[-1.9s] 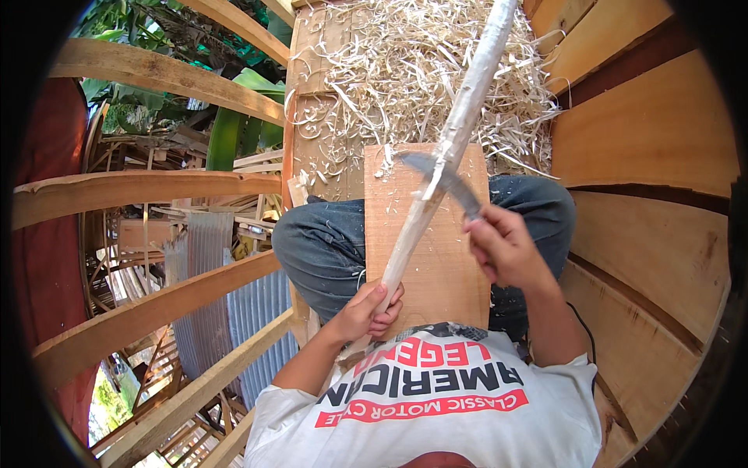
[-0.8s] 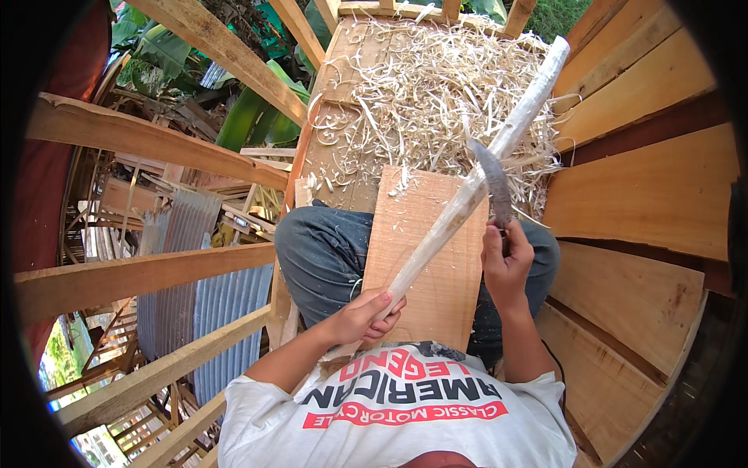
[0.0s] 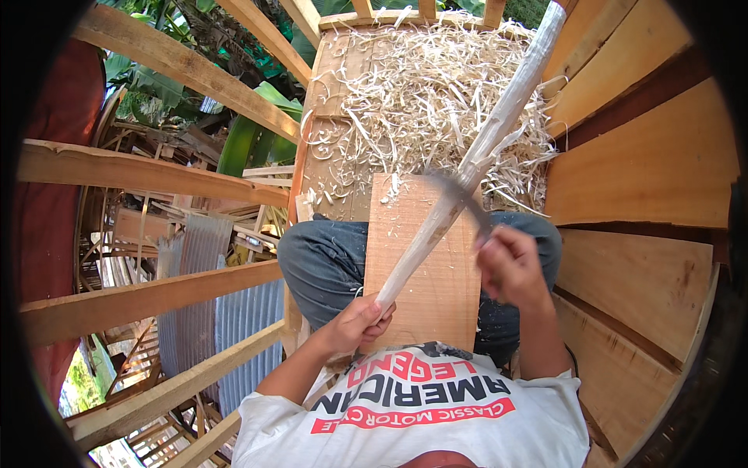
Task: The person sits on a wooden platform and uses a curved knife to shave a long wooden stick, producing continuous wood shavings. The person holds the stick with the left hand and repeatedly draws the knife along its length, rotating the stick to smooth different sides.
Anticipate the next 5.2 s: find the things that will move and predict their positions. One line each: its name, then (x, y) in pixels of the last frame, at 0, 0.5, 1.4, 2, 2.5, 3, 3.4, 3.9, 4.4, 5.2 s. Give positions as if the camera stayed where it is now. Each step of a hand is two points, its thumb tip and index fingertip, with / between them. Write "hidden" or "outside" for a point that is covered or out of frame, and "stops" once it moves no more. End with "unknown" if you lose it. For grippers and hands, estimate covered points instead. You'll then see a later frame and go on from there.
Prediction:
long pale wooden stick: (466, 181) (451, 184) (440, 172) (424, 179) (449, 189) (425, 172) (440, 176) (419, 172) (417, 173) (426, 171)
curved knife: (465, 200) (558, 159) (449, 237) (428, 235) (524, 134) (427, 215) (501, 128) (426, 217) (442, 179) (448, 169)
left hand: (378, 301)/(384, 320) (374, 297)/(378, 316) (389, 297)/(384, 291) (382, 285)/(381, 287) (390, 293)/(386, 295) (384, 280)/(383, 287) (387, 287)/(386, 292) (382, 281)/(383, 288) stops
right hand: (486, 243)/(475, 251) (483, 250)/(474, 261) (457, 253)/(476, 253) (432, 246)/(471, 246) (523, 145)/(538, 177) (432, 224)/(469, 227) (495, 143)/(511, 173) (431, 228)/(467, 228) (443, 187)/(485, 194) (448, 181)/(480, 187)

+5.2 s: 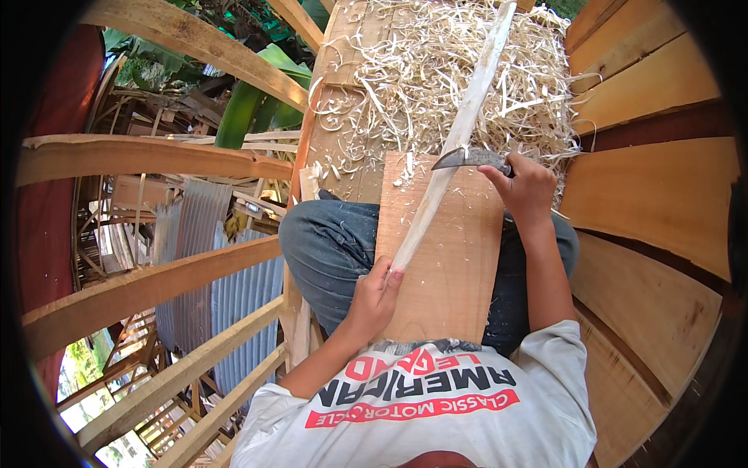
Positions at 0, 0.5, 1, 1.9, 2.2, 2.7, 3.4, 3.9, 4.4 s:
long pale wooden stick: (450, 158) (448, 165) (441, 169) (433, 171) (446, 170) (438, 168) (450, 168) (442, 165) (441, 175)
curved knife: (473, 158) (476, 153) (496, 146) (461, 156) (495, 104) (456, 191) (483, 149) (454, 197) (467, 157)
right hand: (473, 171)/(505, 181) (485, 163)/(501, 170) (495, 164)/(509, 183) (468, 170)/(502, 176) (508, 116)/(524, 138) (463, 199)/(498, 197) (489, 161)/(515, 170) (458, 207)/(494, 195) (465, 174)/(505, 176)

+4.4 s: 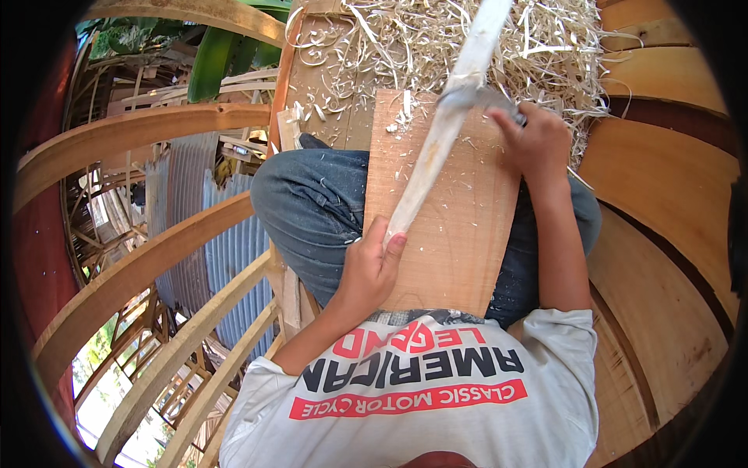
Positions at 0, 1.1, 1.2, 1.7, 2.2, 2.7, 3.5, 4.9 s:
long pale wooden stick: (449, 119) (454, 113) (463, 117) (472, 108) (456, 91) (482, 114) (451, 115) (407, 99)
curved knife: (482, 99) (485, 91) (516, 56) (569, 43) (495, 71) (589, 33) (578, 26) (474, 66)
left hand: (402, 233)/(392, 239) (405, 235)/(397, 238) (410, 239)/(400, 241) (404, 237)/(400, 245) (401, 232)/(398, 232) (408, 240)/(401, 244) (405, 228)/(400, 238) (381, 219)/(377, 249)
right hand: (480, 120)/(527, 128) (517, 95)/(524, 95) (540, 78)/(546, 84) (566, 63)/(568, 83) (522, 79)/(528, 85) (579, 54)/(579, 69) (575, 54)/(567, 62) (501, 81)/(517, 103)

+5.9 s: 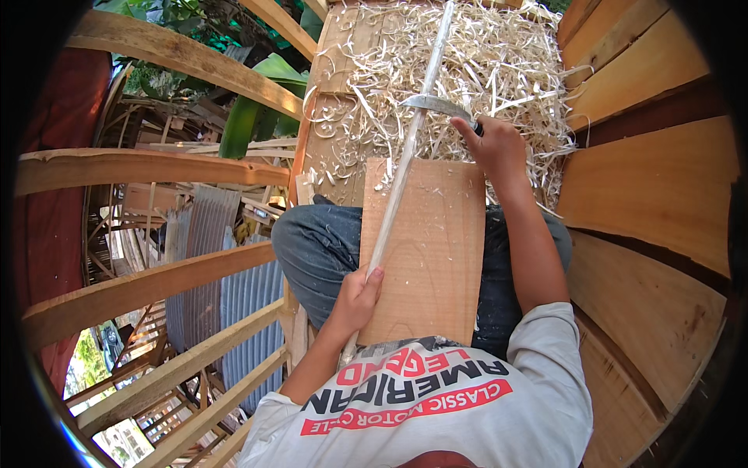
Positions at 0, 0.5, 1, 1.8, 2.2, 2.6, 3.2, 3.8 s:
long pale wooden stick: (404, 164) (407, 166) (405, 167) (396, 171) (414, 169) (414, 175) (423, 182) (421, 169)
curved knife: (443, 106) (416, 148) (419, 126) (412, 138) (451, 87) (446, 102) (468, 73) (451, 94)
left hand: (379, 267)/(378, 289) (382, 268)/(381, 286) (383, 265)/(384, 280) (382, 260)/(385, 275) (397, 259)/(389, 271) stops
right hand: (447, 128)/(479, 140) (435, 141)/(466, 150) (435, 141)/(458, 143) (443, 119)/(467, 131) (457, 113)/(474, 124) (457, 114)/(472, 120) (471, 103)/(476, 110) (470, 105)/(477, 113)

